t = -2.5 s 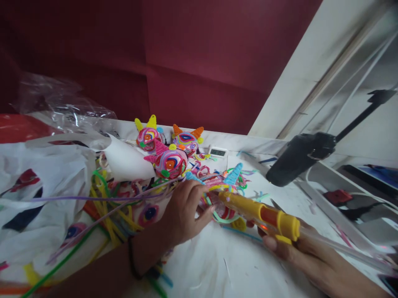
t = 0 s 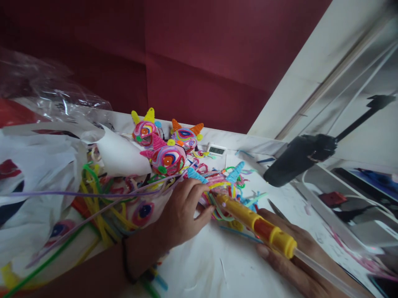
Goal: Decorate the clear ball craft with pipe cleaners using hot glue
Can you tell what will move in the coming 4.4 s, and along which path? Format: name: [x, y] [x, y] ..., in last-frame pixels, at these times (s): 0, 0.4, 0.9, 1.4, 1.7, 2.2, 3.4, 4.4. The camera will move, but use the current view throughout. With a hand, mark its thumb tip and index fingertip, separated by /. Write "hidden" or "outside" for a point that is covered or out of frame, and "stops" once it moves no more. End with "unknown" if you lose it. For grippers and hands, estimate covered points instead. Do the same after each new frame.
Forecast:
yellow hot glue gun: [261, 226] [265, 231] [263, 227] [264, 230] [268, 236] [270, 243] [273, 245] [276, 253]
mint green pipe cleaner: [226, 219] [226, 219] [226, 219] [226, 219] [226, 219] [226, 219] [250, 205] [248, 206]
left hand: [205, 205]/[211, 192] [206, 203]/[210, 192] [207, 204]/[210, 192] [206, 204]/[209, 193] [206, 204]/[209, 192] [206, 204]/[210, 192] [206, 203]/[214, 201] [206, 204]/[212, 201]
right hand: [257, 243]/[251, 243] [258, 243]/[258, 248] [261, 240]/[258, 242] [264, 246]/[264, 252] [267, 250]/[268, 257] [266, 256]/[263, 257] [271, 259]/[266, 258] [274, 268]/[270, 264]

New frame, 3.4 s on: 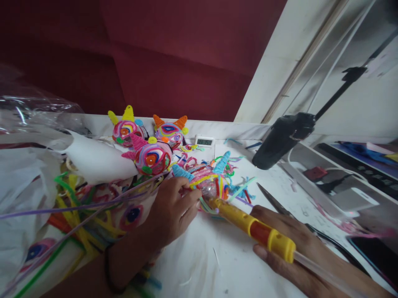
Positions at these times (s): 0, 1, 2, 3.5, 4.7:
yellow hot glue gun: [258, 230] [261, 236] [265, 237] [269, 241] outside
mint green pipe cleaner: [234, 195] [232, 196] [232, 198] [232, 197] [229, 202]
right hand: [256, 245]/[253, 243] [260, 252]/[257, 248] [266, 248]/[271, 260] [272, 258]/[265, 255] outside/[254, 284]

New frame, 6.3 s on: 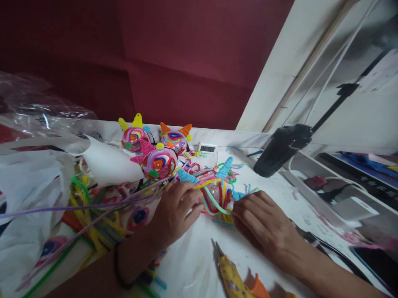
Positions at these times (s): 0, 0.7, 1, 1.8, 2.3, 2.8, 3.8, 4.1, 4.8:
mint green pipe cleaner: [226, 212] [222, 211] [222, 210] [216, 208] [214, 206] [211, 203] [313, 225] [313, 217] [294, 198]
left hand: [199, 202]/[202, 196] [198, 201]/[205, 194] [200, 202]/[205, 194] [199, 203]/[205, 193] [199, 203]/[205, 192] [200, 202]/[205, 194] [203, 202]/[206, 193] [204, 201]/[206, 192] [206, 198]/[202, 192]
right hand: [236, 214]/[232, 219] [233, 212]/[235, 220] [233, 210]/[235, 219] [234, 217]/[218, 207] [232, 216]/[215, 205] [231, 215]/[215, 206] [230, 217]/[223, 212] [229, 217]/[221, 211] [227, 206]/[217, 205]

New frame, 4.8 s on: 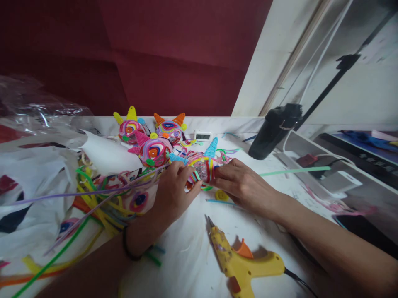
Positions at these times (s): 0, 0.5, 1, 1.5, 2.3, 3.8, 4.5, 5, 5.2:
mint green pipe cleaner: [274, 173] [268, 158] [264, 156] [263, 154] [253, 149] [239, 127] stops
right hand: [214, 185]/[207, 185] [213, 181]/[205, 183] [210, 181]/[205, 182] [206, 178]/[205, 180] [203, 175]/[203, 178] [200, 170]/[200, 171] [202, 168]/[201, 170] stops

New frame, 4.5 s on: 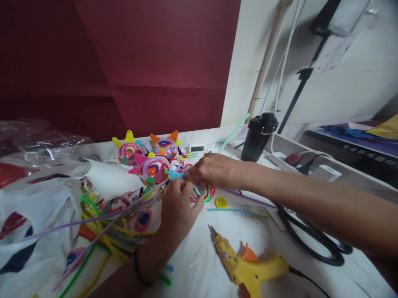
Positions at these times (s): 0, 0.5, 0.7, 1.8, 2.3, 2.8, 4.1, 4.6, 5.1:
mint green pipe cleaner: [228, 141] [228, 140] [228, 139] [226, 137] [232, 137] [234, 138] [212, 148] stops
large black-handled scissors: [284, 214] [284, 214] [284, 214] [284, 214] [284, 214] [284, 214] [287, 206] [273, 204] [257, 202]
left hand: [196, 195]/[192, 192] [197, 193]/[196, 190] [197, 193]/[199, 188] [194, 194]/[205, 187] [197, 193]/[205, 188] [197, 194]/[206, 188] [201, 192]/[205, 186] [202, 194]/[206, 189] [202, 193]/[206, 190]
right hand: [199, 180]/[199, 182] [200, 179]/[199, 180] [199, 180]/[198, 179] [203, 168]/[204, 170] [206, 170]/[204, 171] [205, 170]/[203, 171] [305, 227]/[295, 225] unknown

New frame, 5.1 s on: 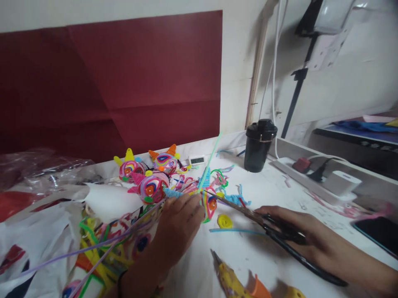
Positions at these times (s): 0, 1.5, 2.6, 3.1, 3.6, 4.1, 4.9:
mint green pipe cleaner: [209, 164] [210, 163] [216, 161] [220, 163] [223, 163] stops
large black-handled scissors: [264, 222] [254, 206] [250, 199] [254, 198] [253, 197] [248, 196] [248, 196]
left hand: [200, 214]/[205, 210] [199, 214]/[204, 211] [193, 217]/[201, 211] [196, 216]/[202, 212] [197, 216]/[202, 212] [193, 215]/[200, 213] [195, 205]/[200, 204]
right hand: [274, 234]/[257, 214] [258, 220]/[245, 200] [255, 211]/[242, 195] [264, 208]/[246, 192] [260, 205]/[245, 192] [253, 205]/[242, 192] [253, 202]/[242, 191]

